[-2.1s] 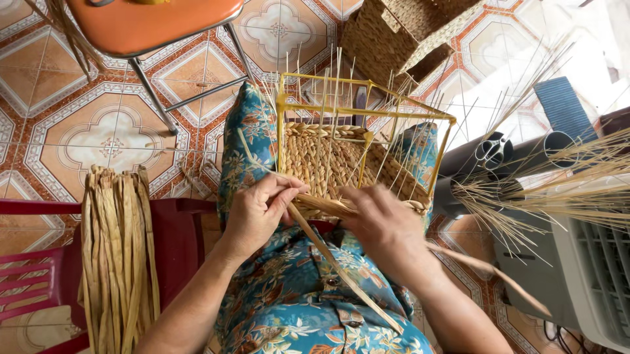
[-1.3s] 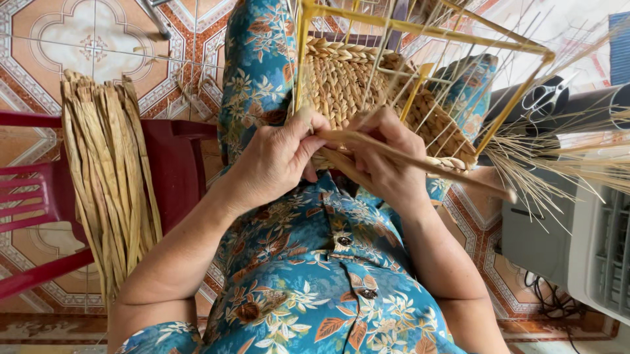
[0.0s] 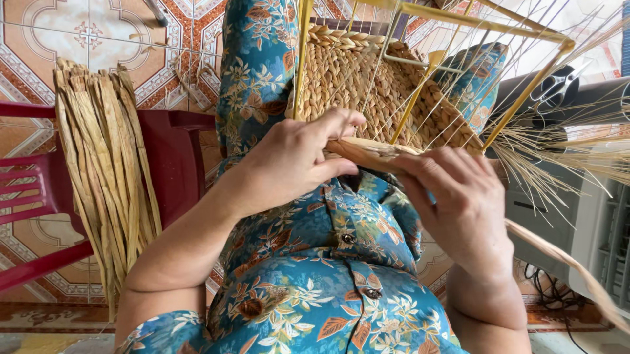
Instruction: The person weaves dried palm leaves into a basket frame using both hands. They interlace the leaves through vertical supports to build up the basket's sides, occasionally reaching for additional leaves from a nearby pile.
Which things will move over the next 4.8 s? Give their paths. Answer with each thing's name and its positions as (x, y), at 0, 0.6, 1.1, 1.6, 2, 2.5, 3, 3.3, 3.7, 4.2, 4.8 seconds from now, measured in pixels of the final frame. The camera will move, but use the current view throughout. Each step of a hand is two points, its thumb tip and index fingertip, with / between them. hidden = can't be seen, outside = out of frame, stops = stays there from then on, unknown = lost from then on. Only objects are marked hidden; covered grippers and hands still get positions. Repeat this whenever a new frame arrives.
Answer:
dried palm leaf strand: (537, 241) (467, 102) (522, 152) (525, 215) (509, 184) (418, 96) (427, 165) (398, 160) (412, 153) (501, 60) (366, 57)
short dried palm leaf strand: (364, 155) (369, 152) (394, 191) (379, 186) (433, 188) (363, 159) (396, 191) (397, 191) (374, 169) (389, 169) (406, 169)
left hand: (357, 169)/(360, 123) (345, 133)/(347, 116) (355, 129)/(350, 124) (356, 131)/(365, 123) (360, 150)/(362, 126) (359, 126)/(351, 122) (361, 137)/(371, 140) (370, 126)/(371, 122) (357, 143)/(368, 106) (375, 164)/(363, 156) (376, 135)/(370, 135)
right hand: (392, 177)/(392, 159) (386, 118)/(384, 111) (407, 146)/(419, 123) (402, 156)/(415, 151) (400, 182)/(394, 171) (378, 141)/(377, 137) (403, 157)/(410, 150) (408, 160)/(426, 160) (384, 187)/(393, 174) (389, 142)/(380, 124) (413, 102)/(404, 93)

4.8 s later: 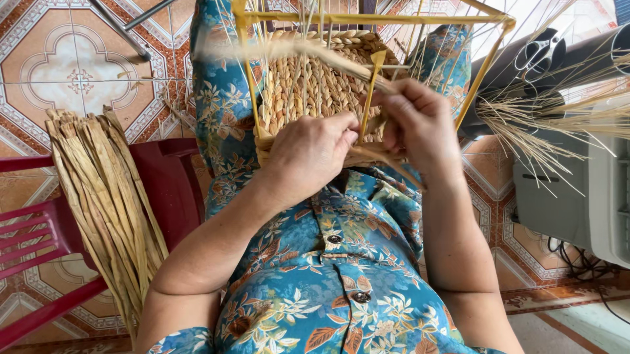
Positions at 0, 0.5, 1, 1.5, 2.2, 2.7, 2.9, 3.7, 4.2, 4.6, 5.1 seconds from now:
woven basket with yellow wire frame: (349, 84) (351, 87) (348, 91) (353, 92) (341, 97) (341, 96) (337, 98) stops
dried palm leaf strand: (335, 61) (351, 75) (388, 91) (501, 153) (514, 156) (479, 251) (502, 243) (418, 146) (410, 140) stops
short dried palm leaf strand: (394, 165) (394, 171) (399, 166) (399, 166) (404, 150) (403, 139) (401, 182) (361, 173) stops
left hand: (355, 137)/(351, 138) (350, 133)/(358, 127) (295, 174)/(268, 120) (289, 169)/(282, 129) (363, 144)/(368, 140) (372, 135)/(369, 127) (377, 152)/(382, 138) outside/(450, 351) (174, 161)/(181, 152) (132, 188)/(115, 185) (126, 173)/(118, 175)
right hand: (389, 97)/(379, 90) (402, 128)/(411, 91) (440, 153)/(441, 128) (487, 154)/(482, 145) (423, 156)/(423, 137) (384, 164)/(385, 155) (406, 144)/(415, 139) (417, 138)/(425, 141) (460, 142)/(460, 140) (485, 148)/(483, 144) (483, 149)/(484, 145)

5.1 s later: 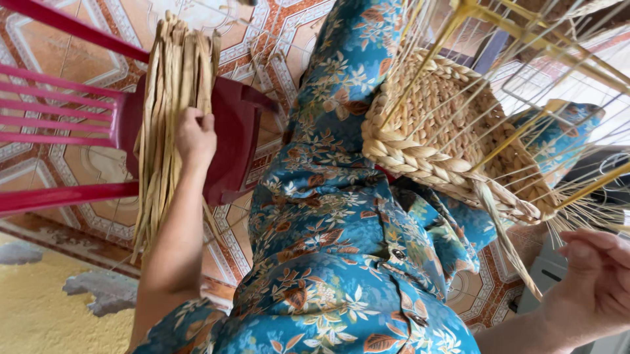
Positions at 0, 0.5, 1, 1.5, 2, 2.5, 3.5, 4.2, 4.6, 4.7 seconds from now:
woven basket with yellow wire frame: (458, 128) (458, 128) (451, 129) (451, 128) (449, 127) (446, 127) (438, 124) (454, 126) (445, 124) (449, 125)
dried palm leaf strand: (517, 205) (517, 205) (517, 205) (560, 302) (566, 300) hidden hidden hidden hidden hidden
short dried palm leaf strand: (507, 241) (507, 241) (551, 250) (526, 231) (510, 229) (496, 227) hidden hidden hidden hidden
long dried palm leaf strand: (205, 98) (440, 213) (621, 333) (481, 198) (546, 276) (505, 222) (493, 261) (525, 273) (506, 232) (616, 313)
left hand: (214, 103)/(206, 102) (398, 217)/(413, 199) (456, 193)/(468, 176) (454, 196)/(462, 191) (455, 200)/(461, 195) (466, 186)/(469, 175) (473, 189)/(471, 186) (495, 204)/(499, 177) (484, 190)/(482, 183) (486, 209)/(490, 196)
right hand: (578, 246)/(579, 242) (521, 226)/(514, 200) (592, 302)/(618, 300) (484, 212)/(498, 206) (465, 191)/(477, 184) (478, 242)/(488, 236) (535, 235)/(543, 217) (518, 228)/(548, 221) (487, 222)/(502, 214) (514, 222)/(521, 218)

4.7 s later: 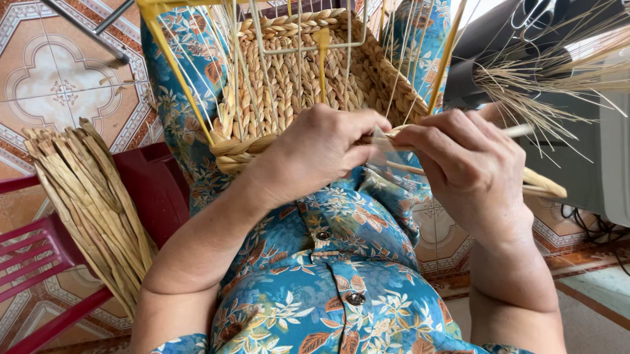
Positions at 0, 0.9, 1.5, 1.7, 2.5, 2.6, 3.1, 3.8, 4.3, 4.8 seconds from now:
long dried palm leaf strand: (537, 180) (502, 115) (430, 201) (419, 188) (482, 151) (478, 66) (432, 131) (571, 204) (517, 68) (378, 45)
left hand: (382, 143)/(381, 128) (377, 121)/(376, 119) (389, 126)/(391, 120) (375, 127)/(367, 111) (384, 131)/(383, 121) (387, 124)/(385, 119) (407, 125)/(402, 122) (412, 132)/(405, 124) (411, 141)/(402, 137) (411, 105)/(403, 101)
right hand: (410, 142)/(410, 136) (443, 177)/(444, 169) (405, 135)/(419, 130) (422, 143)/(434, 134) (421, 114)/(423, 112) (429, 117)/(433, 119) (442, 135)/(449, 117) (446, 147)/(449, 138) (442, 105)/(449, 92) (428, 85)/(422, 71)

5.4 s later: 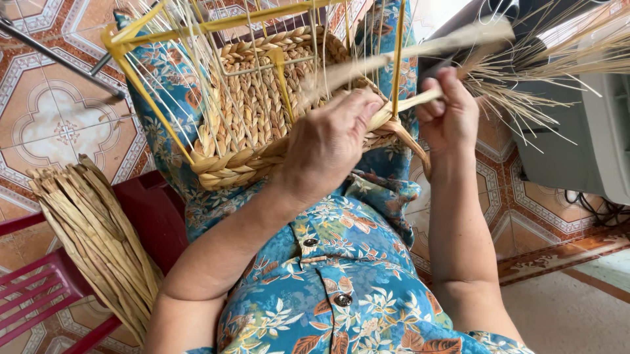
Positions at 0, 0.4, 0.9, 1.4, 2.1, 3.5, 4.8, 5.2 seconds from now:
long dried palm leaf strand: (433, 93) (486, 115) (496, 108) (509, 173) (329, 239) (260, 180) (172, 190) (155, 181)
left hand: (380, 105)/(377, 104) (369, 120)/(360, 114) (383, 118)/(379, 114) (402, 134)/(402, 120) (379, 134)/(385, 117) (361, 163)/(361, 142) (379, 177)/(336, 148) (347, 143)/(334, 133)
right hand: (454, 64)/(443, 70) (560, 92)/(532, 92) (414, 112)/(412, 107) (412, 152)/(416, 138) (396, 114)/(403, 107) (377, 118)/(377, 100) (384, 108)/(387, 105) (368, 130)/(362, 110)

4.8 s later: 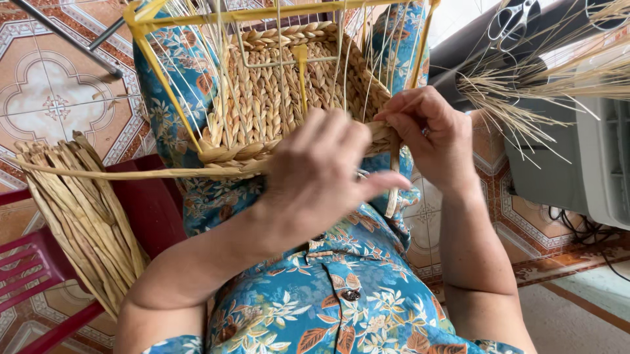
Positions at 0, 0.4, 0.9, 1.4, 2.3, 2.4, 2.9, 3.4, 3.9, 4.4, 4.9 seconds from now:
long dried palm leaf strand: (187, 173) (174, 161) (157, 210) (159, 238) (209, 217) (209, 217) (209, 217) (209, 217) (209, 217) (179, 182) (170, 196)
long dried palm leaf strand: hidden hidden hidden hidden hidden hidden (91, 176) outside (172, 210) (202, 287) (208, 296)
left hand: (389, 177)/(349, 145) (359, 141)/(347, 130) (366, 116)/(362, 116) (343, 131)/(349, 112) (61, 167)/(60, 162) (87, 176)/(86, 175) (103, 184)/(87, 183) outside/(4, 150) (340, 213)/(347, 174) (369, 131)/(363, 118) (363, 138)/(352, 135)
right hand: (397, 109)/(401, 107) (382, 129)/(379, 110) (386, 112)/(389, 108) (375, 121)/(372, 115) (487, 109)/(474, 103) (487, 113)/(471, 110) (466, 114)/(456, 117) (435, 148)/(434, 139) (363, 199)/(374, 189) (391, 129)/(395, 126) (388, 150)/(395, 149)

